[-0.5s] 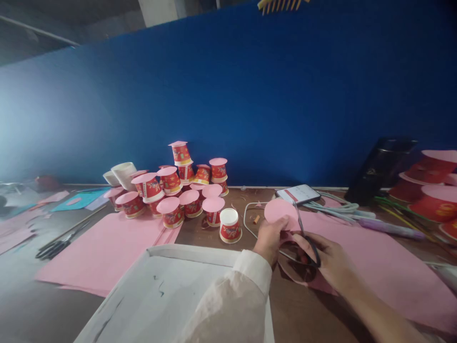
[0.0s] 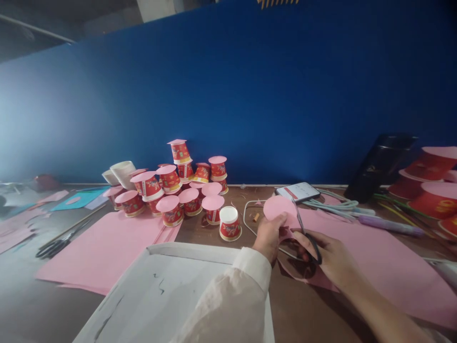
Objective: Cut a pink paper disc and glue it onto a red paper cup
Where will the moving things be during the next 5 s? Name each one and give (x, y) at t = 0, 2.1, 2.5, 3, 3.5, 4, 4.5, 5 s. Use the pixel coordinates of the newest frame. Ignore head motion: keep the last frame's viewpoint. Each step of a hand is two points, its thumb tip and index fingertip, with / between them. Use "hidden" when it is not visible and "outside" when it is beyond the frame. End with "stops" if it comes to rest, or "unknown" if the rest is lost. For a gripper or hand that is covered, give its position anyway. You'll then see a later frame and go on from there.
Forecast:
right hand: (292, 233)/(294, 246) (296, 230)/(294, 242) (294, 232)/(295, 244) (292, 233)/(293, 242) (294, 233)/(293, 237) (295, 231)/(294, 237) (297, 229)/(300, 245) (296, 230)/(302, 248)

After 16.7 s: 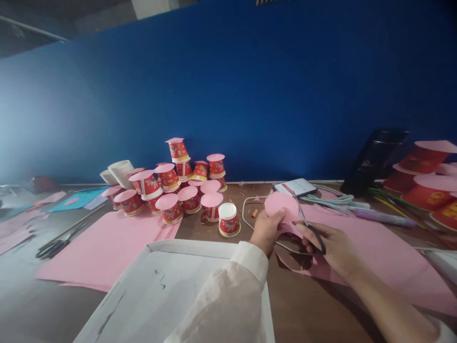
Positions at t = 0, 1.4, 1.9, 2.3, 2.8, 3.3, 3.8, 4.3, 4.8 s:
pink paper disc: (281, 207) (279, 206) (280, 206) (280, 207) (279, 206) (278, 205) (278, 205) (275, 203) (270, 199)
left hand: (288, 207)/(284, 208) (284, 205)/(280, 208) (286, 206)/(283, 210) (286, 206)/(281, 208) (285, 205)/(280, 209) (284, 204)/(279, 208) (284, 205)/(279, 207) (281, 204)/(273, 203) (277, 201)/(270, 204)
right hand: (294, 224)/(297, 235) (293, 225)/(297, 238) (293, 224)/(298, 238) (294, 225)/(297, 235) (293, 227)/(296, 236) (293, 227)/(295, 235) (295, 222)/(298, 235) (296, 225)/(294, 226) (295, 226)/(293, 226)

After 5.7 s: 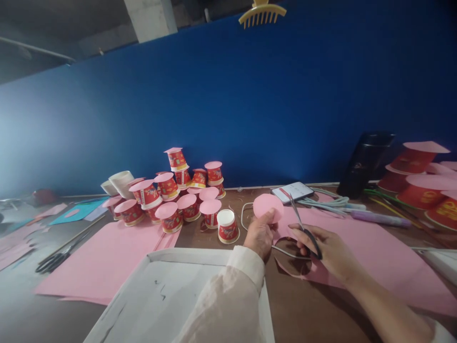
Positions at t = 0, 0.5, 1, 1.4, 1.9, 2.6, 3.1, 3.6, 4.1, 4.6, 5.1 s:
pink paper disc: (268, 207) (274, 206) (277, 208) stops
left hand: (276, 207)/(267, 208) (279, 210)/(270, 210) (283, 212)/(278, 212) stops

